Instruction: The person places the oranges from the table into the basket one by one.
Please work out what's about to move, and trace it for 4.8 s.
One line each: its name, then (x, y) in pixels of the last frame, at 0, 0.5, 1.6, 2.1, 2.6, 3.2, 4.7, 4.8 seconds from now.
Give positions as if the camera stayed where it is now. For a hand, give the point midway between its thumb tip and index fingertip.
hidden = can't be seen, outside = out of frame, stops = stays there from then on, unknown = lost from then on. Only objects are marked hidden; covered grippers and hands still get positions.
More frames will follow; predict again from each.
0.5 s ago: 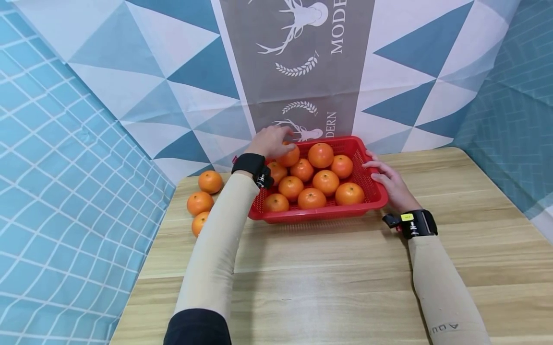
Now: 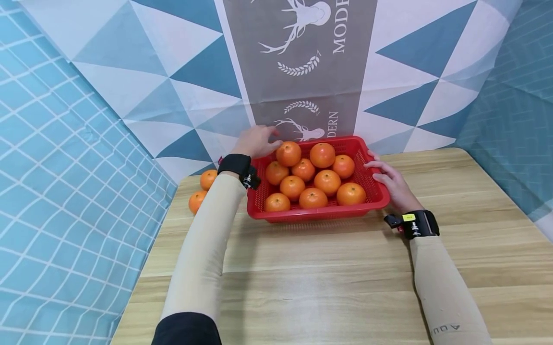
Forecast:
left hand: (275, 138) (255, 141) (215, 156) (215, 162) (217, 170) (215, 176) stops

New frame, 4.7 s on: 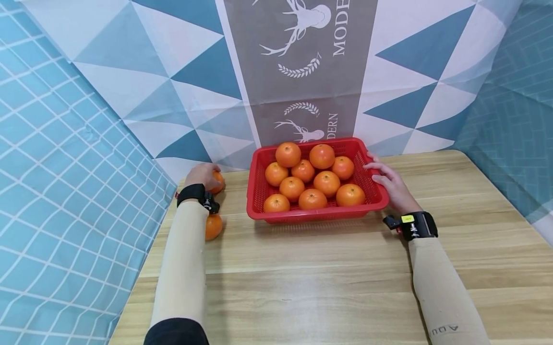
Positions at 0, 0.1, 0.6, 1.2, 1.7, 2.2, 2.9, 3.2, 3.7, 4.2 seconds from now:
orange: (214, 182) (214, 181) (212, 174) (209, 162) (221, 152) (239, 146) (268, 141) (279, 142) (300, 152) (305, 158)
left hand: (213, 177) (213, 176) (212, 168) (209, 157) (221, 148) (239, 142) (270, 141) (281, 142) (301, 151) (306, 160)

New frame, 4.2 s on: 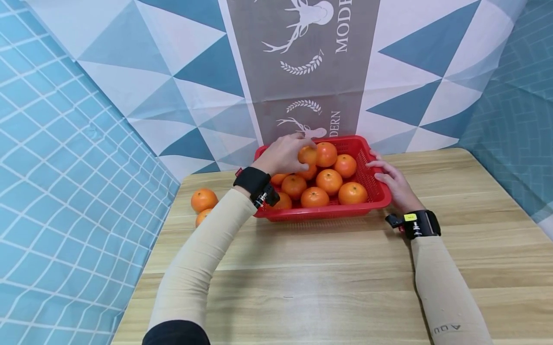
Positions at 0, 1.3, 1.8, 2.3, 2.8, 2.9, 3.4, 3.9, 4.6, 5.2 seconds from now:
orange: (307, 156) (313, 171) stops
left hand: (308, 158) (316, 169) (316, 168) (316, 168) (314, 163) (312, 160) (305, 156) (284, 157) (242, 165) (215, 177)

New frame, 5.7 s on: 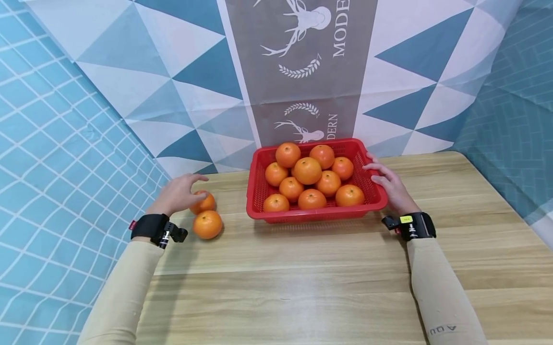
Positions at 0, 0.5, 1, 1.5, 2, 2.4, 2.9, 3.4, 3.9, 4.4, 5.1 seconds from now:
orange: (203, 203) (203, 202) (204, 202) (204, 202) (204, 200) (201, 190) (200, 177) (213, 170) (239, 163) (264, 162) (274, 171)
left hand: (200, 188) (203, 195) (205, 198) (204, 198) (204, 196) (201, 186) (201, 173) (214, 166) (242, 159) (267, 161) (276, 168)

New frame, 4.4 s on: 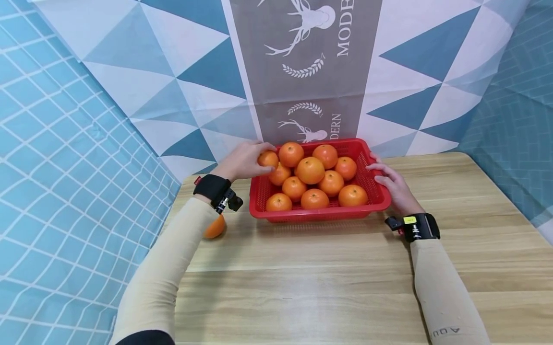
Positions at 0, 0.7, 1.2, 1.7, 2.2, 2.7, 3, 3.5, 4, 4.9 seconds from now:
orange: (267, 162) (277, 171) (279, 175) (279, 176) (278, 179) (276, 180) stops
left hand: (270, 160) (279, 167) (281, 174) (281, 176) (279, 180) (278, 182) (277, 180) (272, 168) (252, 173) (216, 187)

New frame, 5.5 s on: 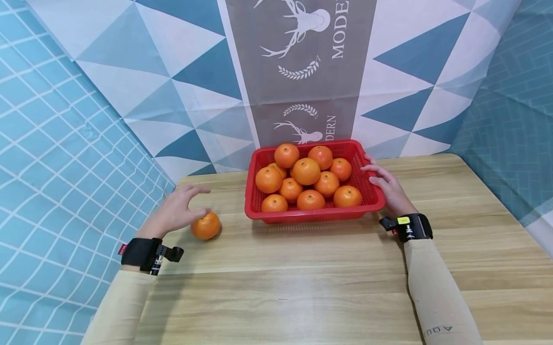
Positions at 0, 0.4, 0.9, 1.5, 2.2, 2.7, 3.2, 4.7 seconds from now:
orange: (206, 225) (206, 225) (210, 225) (213, 223) (220, 198) (238, 185) (265, 178) (295, 194)
left hand: (203, 201) (207, 213) (206, 222) (207, 219) (211, 193) (231, 179) (259, 174) (294, 191)

